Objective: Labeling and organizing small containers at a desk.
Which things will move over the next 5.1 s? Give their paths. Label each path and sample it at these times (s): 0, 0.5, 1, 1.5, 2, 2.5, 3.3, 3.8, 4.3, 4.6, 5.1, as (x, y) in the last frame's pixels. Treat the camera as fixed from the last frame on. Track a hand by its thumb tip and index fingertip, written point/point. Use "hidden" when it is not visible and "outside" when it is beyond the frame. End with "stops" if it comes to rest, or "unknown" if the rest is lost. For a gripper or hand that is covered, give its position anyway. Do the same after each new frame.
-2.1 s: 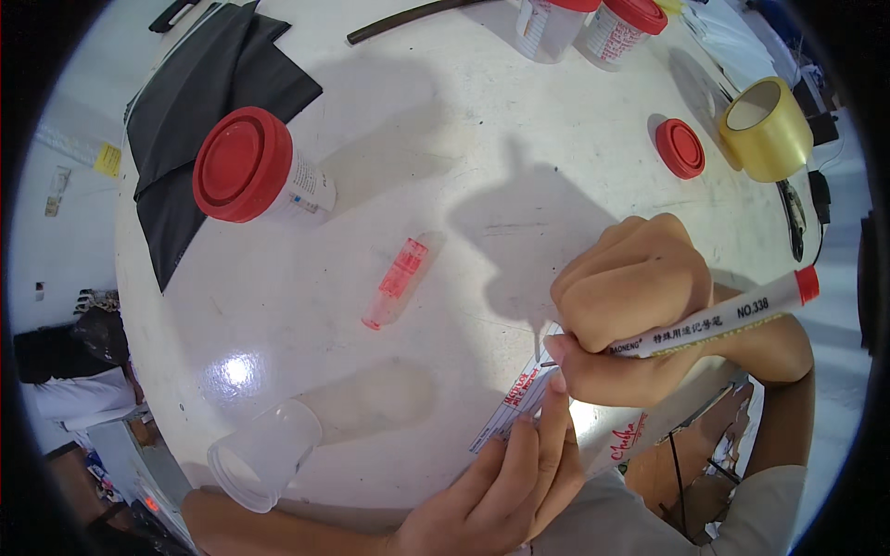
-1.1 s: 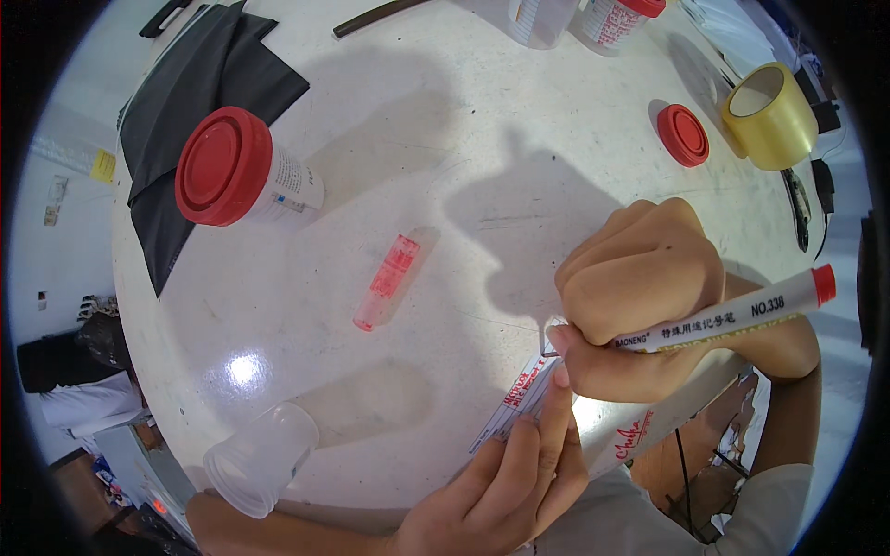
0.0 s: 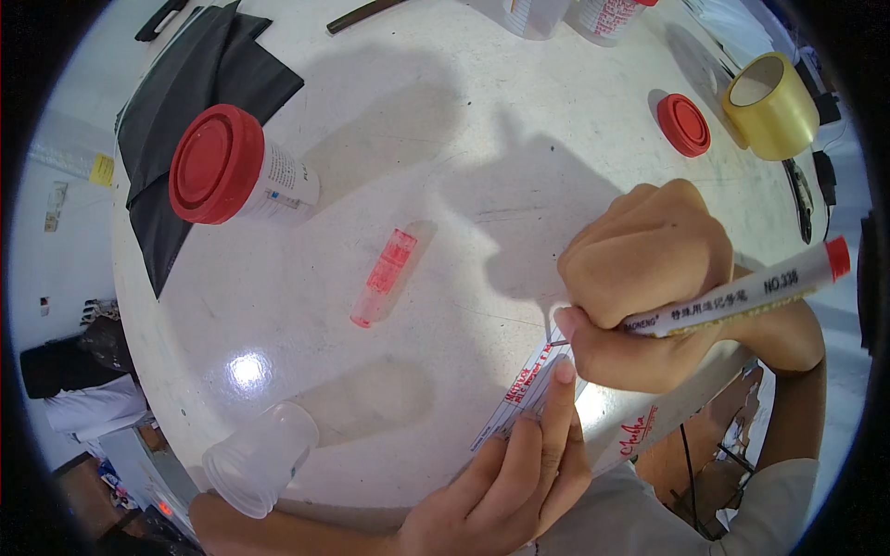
white marker pen with red end: (718, 303) (747, 315) (735, 302) (733, 294) (739, 246) (675, 369) (698, 380) (695, 371) (691, 368) (700, 392) (701, 392)
lined paper label with red writing: (527, 389) (558, 391) (547, 388) (543, 389) (553, 386) (534, 397) (539, 395) (538, 392) hidden hidden hidden
left hand: (558, 448)/(560, 430) (566, 451)/(569, 429) (562, 450)/(565, 427) (557, 453)/(558, 431) (565, 464)/(563, 425) (546, 486)/(549, 431) (533, 463)/(547, 425) (537, 462)/(551, 422) unknown
right hand: (587, 307)/(667, 308) (588, 307)/(672, 314) (599, 304)/(678, 305) (600, 298)/(676, 301) (605, 280)/(678, 282) (558, 428)/(590, 402) (558, 388)/(630, 380) (554, 383)/(635, 374) (553, 385)/(634, 374) (557, 392)/(639, 382) (564, 395)/(645, 382)

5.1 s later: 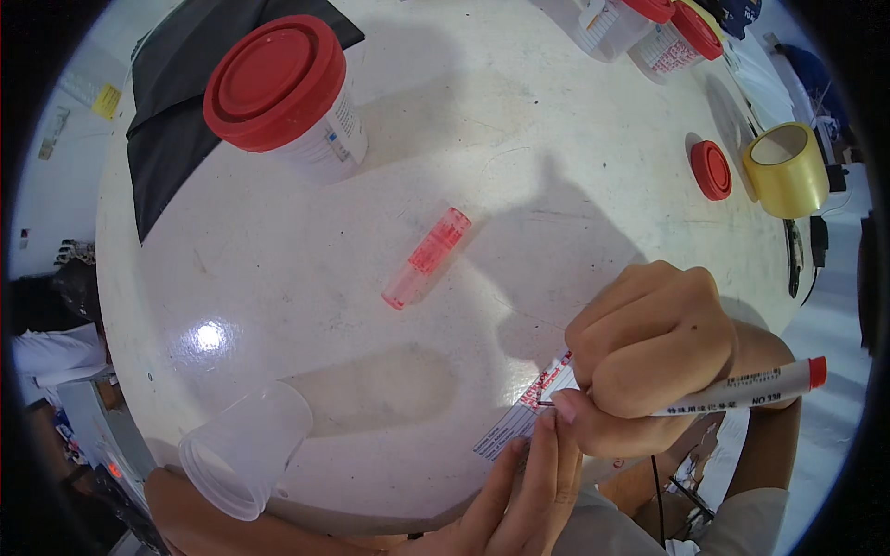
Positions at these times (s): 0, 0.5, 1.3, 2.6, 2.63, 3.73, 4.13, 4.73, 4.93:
white marker pen with red end: (699, 399) (705, 399) (707, 385) (715, 384) (714, 385) (724, 364) stops
right hand: (569, 398)/(649, 388) (569, 387)/(653, 387) (569, 374)/(649, 375) (577, 372)/(657, 373) (578, 372)/(658, 373) (588, 358)/(661, 361) (589, 363)/(658, 365) (586, 359)/(657, 362) (592, 356)/(664, 360)

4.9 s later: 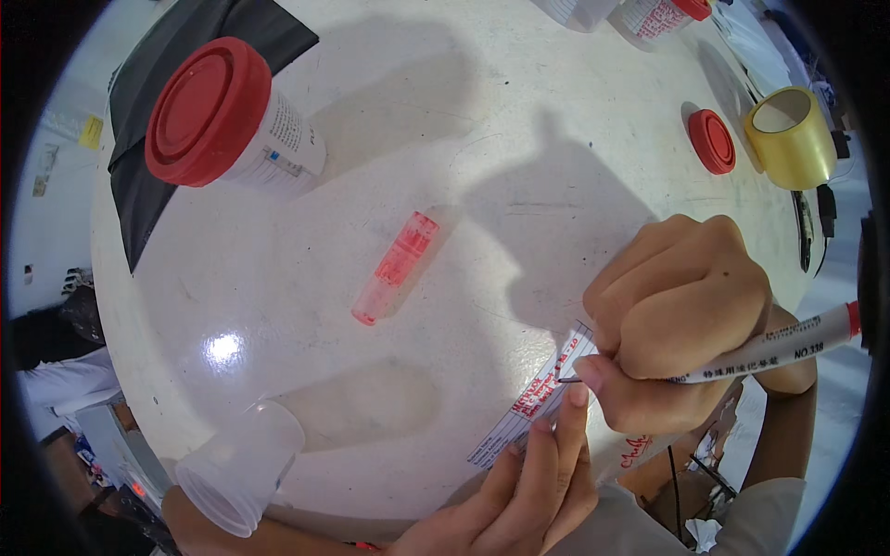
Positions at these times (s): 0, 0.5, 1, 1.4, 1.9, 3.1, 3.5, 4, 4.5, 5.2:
white marker pen with red end: (737, 359) (743, 348) (742, 350) (743, 346) (742, 345) (745, 344) (745, 339) (744, 258) (722, 236) (704, 342)
lined paper label with red writing: (538, 395) (540, 393) (543, 393) (543, 394) (541, 395) (545, 393) (546, 393) (557, 381) (542, 366) (547, 365)
left hand: (535, 456)/(559, 430) (539, 464)/(558, 432) (535, 455)/(557, 426) (545, 458)/(559, 430) (539, 462)/(555, 430) (552, 464)/(557, 437) (544, 463)/(553, 434) (544, 486)/(566, 427) (531, 469)/(571, 418) (518, 462)/(564, 421)
right hand: (591, 354)/(670, 356) (596, 346)/(674, 345) (601, 336)/(672, 343) (608, 326)/(678, 337) (609, 323)/(680, 336) (589, 308)/(666, 314) (573, 312)/(647, 319) (625, 301)/(703, 281) (639, 267)/(656, 223) (572, 416)/(623, 369)

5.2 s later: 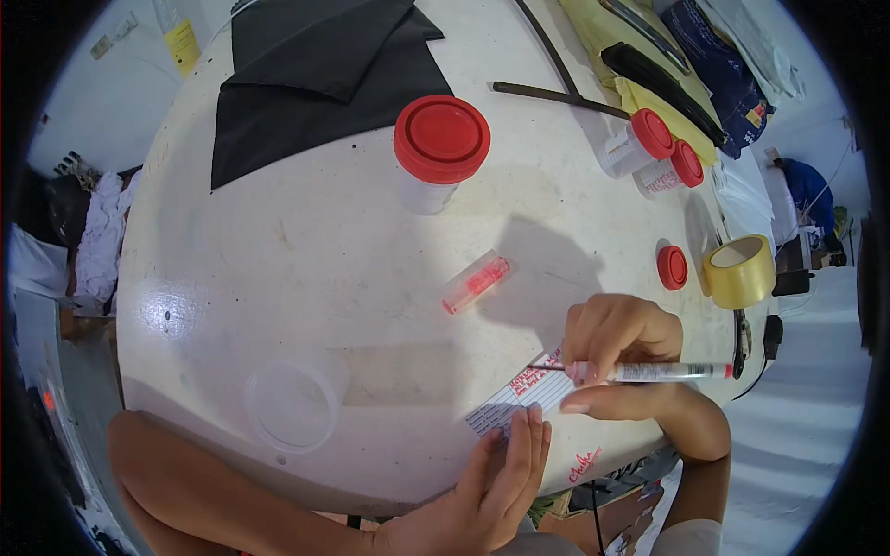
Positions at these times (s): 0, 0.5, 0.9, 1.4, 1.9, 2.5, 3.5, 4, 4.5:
white marker pen with red end: (642, 373) (644, 398) (671, 345) (650, 411) (631, 394) (643, 392) stops
lined paper label with red writing: (526, 393) (512, 408) (523, 397) (523, 397) (514, 407) (515, 405) (511, 410) (511, 406) (512, 402)
right hand: (550, 420)/(592, 383) (545, 398)/(594, 401) (587, 373)/(633, 341) (560, 458)/(599, 411) (530, 414)/(579, 406) (545, 389)/(596, 394) (542, 391)/(597, 397) (545, 387)/(599, 396) (548, 383)/(604, 391)

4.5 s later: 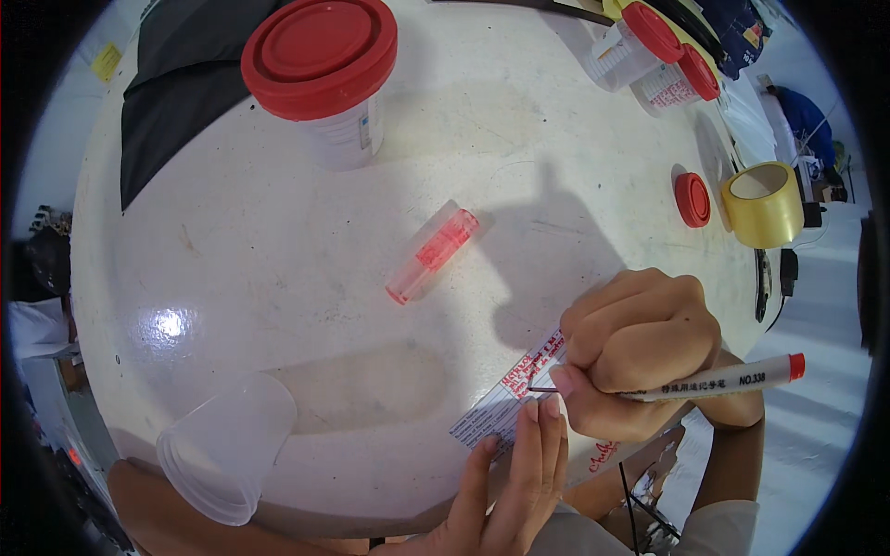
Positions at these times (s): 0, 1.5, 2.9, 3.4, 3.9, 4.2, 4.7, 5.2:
white marker pen with red end: (681, 388) (691, 392) (700, 391) (715, 345) (691, 381) (678, 391) (674, 395) (681, 403)
lined paper label with red writing: (513, 389) (505, 398) (513, 397) (533, 396) (515, 377) (507, 384) stops
left hand: (495, 467)/(532, 423) (524, 476)/(539, 427) (522, 482)/(539, 431) (527, 500)/(563, 442) (520, 489)/(557, 436) (517, 486)/(554, 441) (517, 482)/(544, 443) (528, 483)/(546, 440)
right hand: (555, 370)/(628, 380) (557, 373)/(628, 387) (585, 353)/(652, 354) (607, 364)/(667, 359) (556, 420)/(626, 397) (538, 391)/(613, 394) (533, 386)/(602, 394) (536, 388)/(606, 394)

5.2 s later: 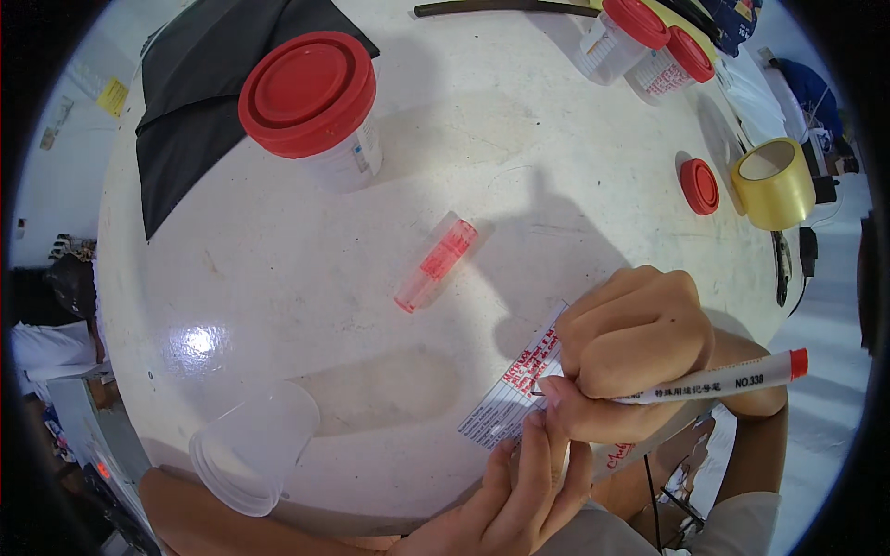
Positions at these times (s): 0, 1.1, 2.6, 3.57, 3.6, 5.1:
white marker pen with red end: (687, 388) (690, 383) (697, 371) (696, 349) (698, 346) (681, 385)
right hand: (545, 377)/(613, 381) (553, 361)/(621, 372) (566, 347)/(635, 359) (574, 355)/(636, 355) (571, 362)/(632, 360) (543, 377)/(610, 385)

